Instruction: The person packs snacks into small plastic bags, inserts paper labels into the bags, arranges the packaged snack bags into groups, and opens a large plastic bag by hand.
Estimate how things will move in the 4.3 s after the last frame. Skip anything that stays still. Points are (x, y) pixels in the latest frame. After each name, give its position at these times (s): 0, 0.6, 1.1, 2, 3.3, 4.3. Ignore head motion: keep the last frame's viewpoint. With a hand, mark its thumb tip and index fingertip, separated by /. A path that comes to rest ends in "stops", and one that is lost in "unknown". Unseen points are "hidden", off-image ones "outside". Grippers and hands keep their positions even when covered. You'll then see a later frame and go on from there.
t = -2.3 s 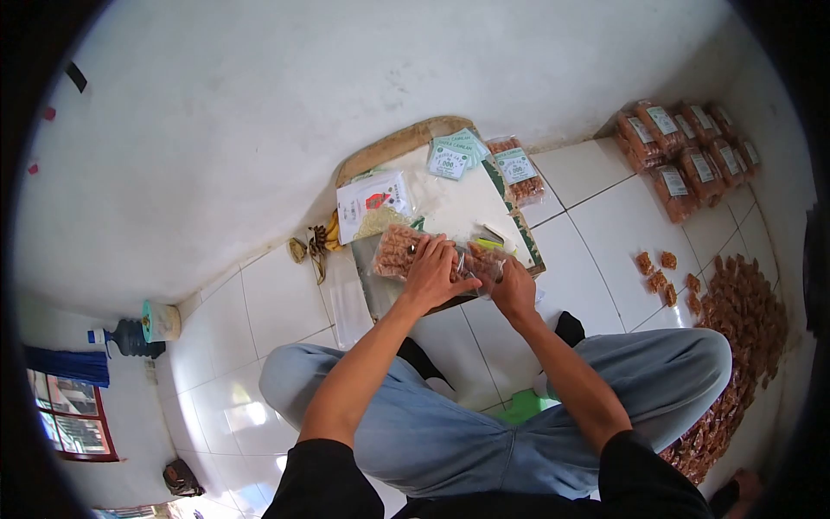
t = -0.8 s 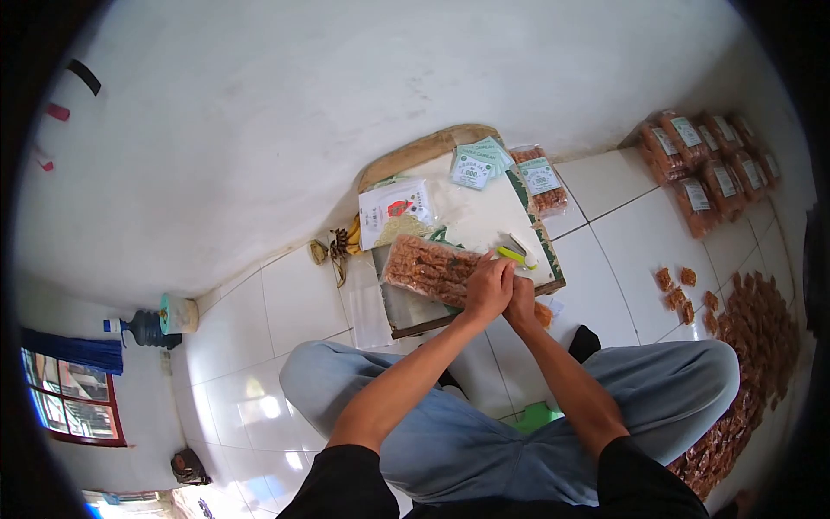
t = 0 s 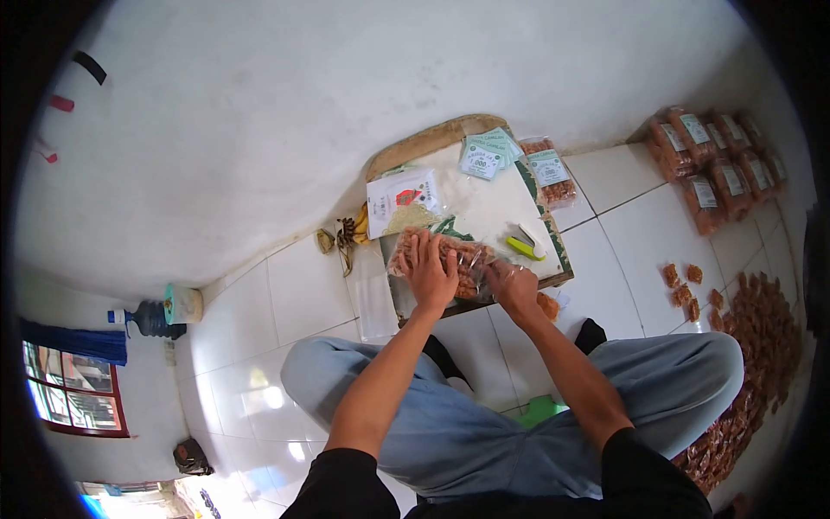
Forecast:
left hand: (450, 252)/(437, 235) (445, 251)/(438, 234) (449, 251)/(439, 233) (477, 266)/(444, 235) (446, 248)/(445, 235) (417, 281)/(398, 293)
right hand: (483, 268)/(495, 271) (486, 280)/(485, 275) (484, 288)/(484, 283) (491, 273)/(487, 269) (485, 271)/(486, 264) (481, 298)/(481, 295)

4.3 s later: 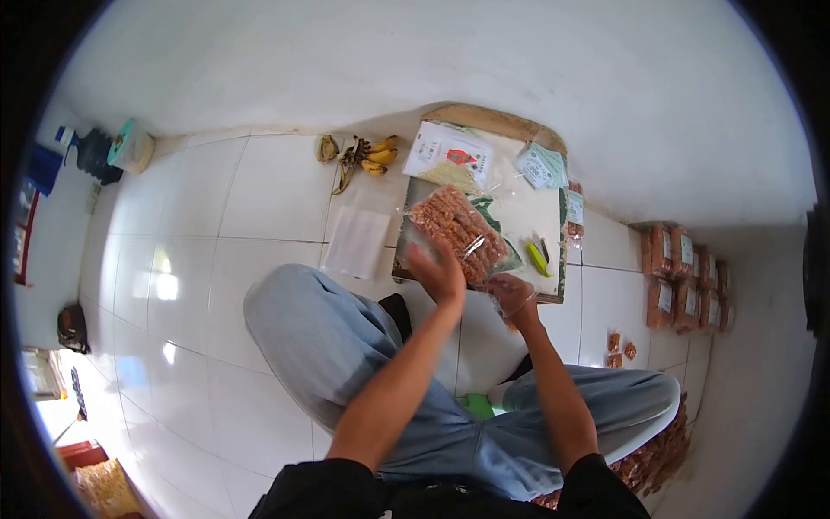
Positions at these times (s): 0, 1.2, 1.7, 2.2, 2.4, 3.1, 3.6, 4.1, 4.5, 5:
left hand: (443, 238)/(410, 240) (481, 271)/(443, 254) (473, 259)/(444, 254) (479, 255)/(447, 250) (479, 253)/(446, 249) (496, 267)/(491, 245) (497, 259)/(492, 234) (500, 257)/(500, 227) (493, 229)/(494, 215) (502, 230)/(494, 225)
right hand: (490, 284)/(488, 280) (492, 283)/(488, 282) (539, 285)/(521, 288) (557, 282)/(538, 293) (544, 274)/(515, 282) (507, 276)/(502, 254) (505, 279)/(507, 251) (507, 277)/(506, 246) (575, 231)/(569, 248) (542, 178)/(555, 167)

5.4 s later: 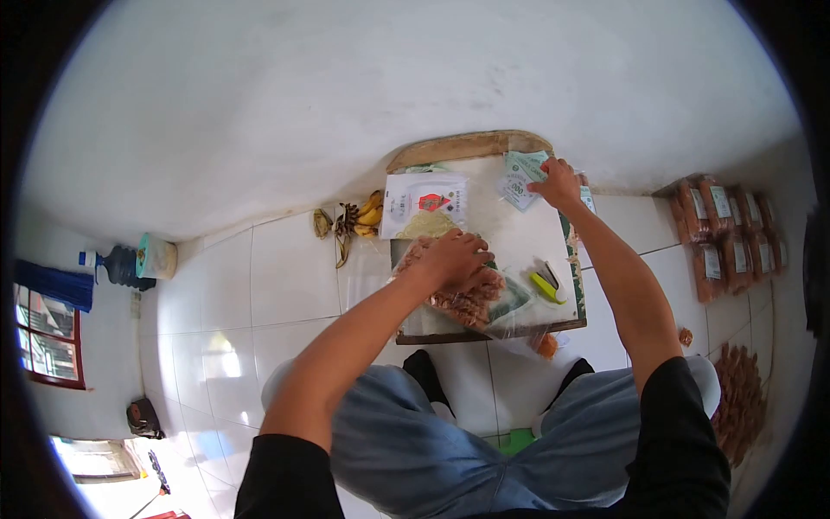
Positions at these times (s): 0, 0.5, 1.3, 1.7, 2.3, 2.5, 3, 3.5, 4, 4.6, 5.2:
clear plastic bag of brown snacks: (454, 283) (462, 302) (448, 292) (446, 289) (446, 291) (446, 291) (448, 293) (449, 296) (449, 296) (449, 296) (454, 291)
light green paper label: (519, 189) (532, 174) (571, 338) (541, 327) (518, 317) (522, 317) (505, 315) (487, 309) (481, 311) (472, 302) (466, 296)
left hand: (487, 272)/(487, 257) (470, 313)/(460, 285) (541, 370)/(524, 369) (534, 364)/(517, 363) (516, 358)/(512, 355) (515, 359)/(513, 357) (516, 363)/(514, 361) (513, 363)/(510, 361) (512, 364)/(510, 362) (512, 365)/(509, 362) (436, 269)/(388, 247)
right hand: (528, 186)/(543, 169) (556, 175)/(557, 180) (587, 343)/(585, 337) (556, 327)/(552, 321) (529, 330)/(526, 310) (529, 331)/(527, 308) (512, 328)/(510, 303) (501, 316)/(497, 301) (497, 322)/(496, 325) (487, 312)/(490, 321) (494, 301)/(492, 319)

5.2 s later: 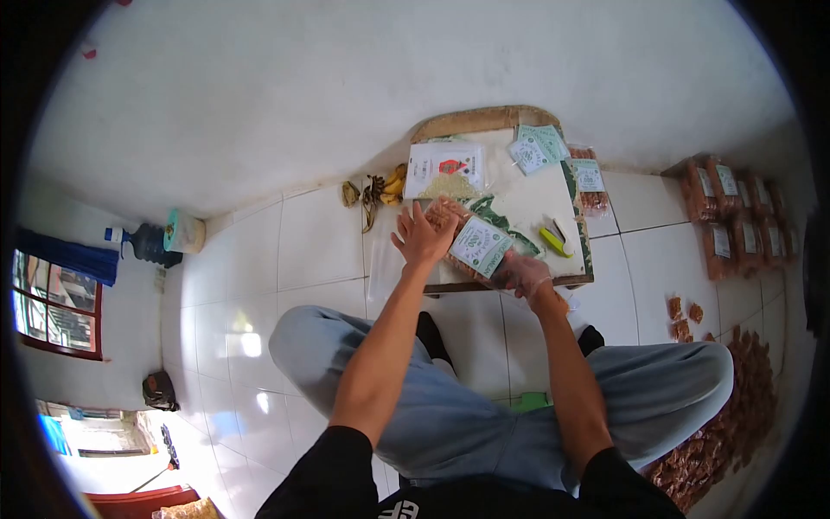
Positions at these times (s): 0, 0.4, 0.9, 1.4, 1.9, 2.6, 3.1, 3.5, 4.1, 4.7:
left hand: (453, 220)/(411, 202) (466, 239)/(423, 208) (467, 240)/(423, 209) (472, 248)/(426, 209) (467, 242)/(427, 209) (447, 241)/(431, 213) (446, 248)/(431, 213) (446, 249)/(433, 213) (459, 271)/(430, 214) (463, 277)/(433, 212)
right hand: (505, 251)/(505, 270) (499, 244)/(501, 273) (504, 284)/(497, 267) (496, 294)/(477, 266) (503, 290)/(475, 266) (505, 286)/(475, 266) (499, 286)/(478, 262) (494, 287)/(468, 270) (487, 286)/(466, 264) (480, 280)/(465, 258)

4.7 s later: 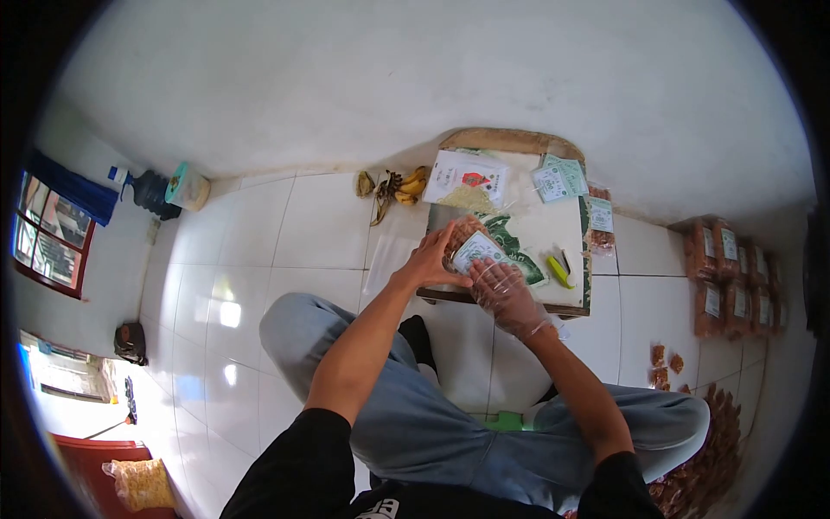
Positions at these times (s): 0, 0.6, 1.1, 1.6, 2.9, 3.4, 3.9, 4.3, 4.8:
right hand: (484, 294)/(474, 270) (494, 295)/(480, 273) (498, 303)/(492, 277) (496, 297)/(487, 269) (494, 305)/(485, 281) (497, 302)/(492, 277) (502, 296)/(494, 276) (503, 301)/(499, 282) (516, 307)/(504, 289)

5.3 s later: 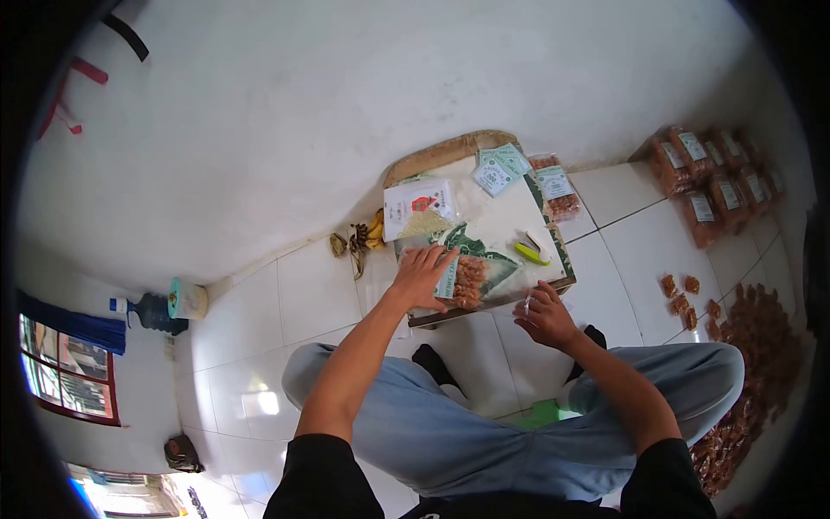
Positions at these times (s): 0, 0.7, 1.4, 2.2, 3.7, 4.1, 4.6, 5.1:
clear plastic bag of brown snacks: (450, 279) (439, 240) (446, 256) (464, 247) (454, 249) (438, 250) (441, 254) (434, 251)
light green paper label: (446, 278) (434, 258) hidden hidden hidden hidden hidden hidden
left hand: (443, 308)/(453, 248) (467, 272)/(409, 231) (461, 300)/(451, 261) (466, 287)/(447, 251) (449, 285)/(434, 257) (448, 281)/(437, 262) (448, 285)/(437, 267) (450, 283)/(434, 255)
right hand: (520, 323)/(518, 310) (497, 199)/(494, 197) (470, 207)/(463, 202) (429, 195)/(436, 195) (448, 258)/(439, 241) (456, 247)/(456, 235) (471, 236)/(465, 227) (462, 223)/(461, 206)

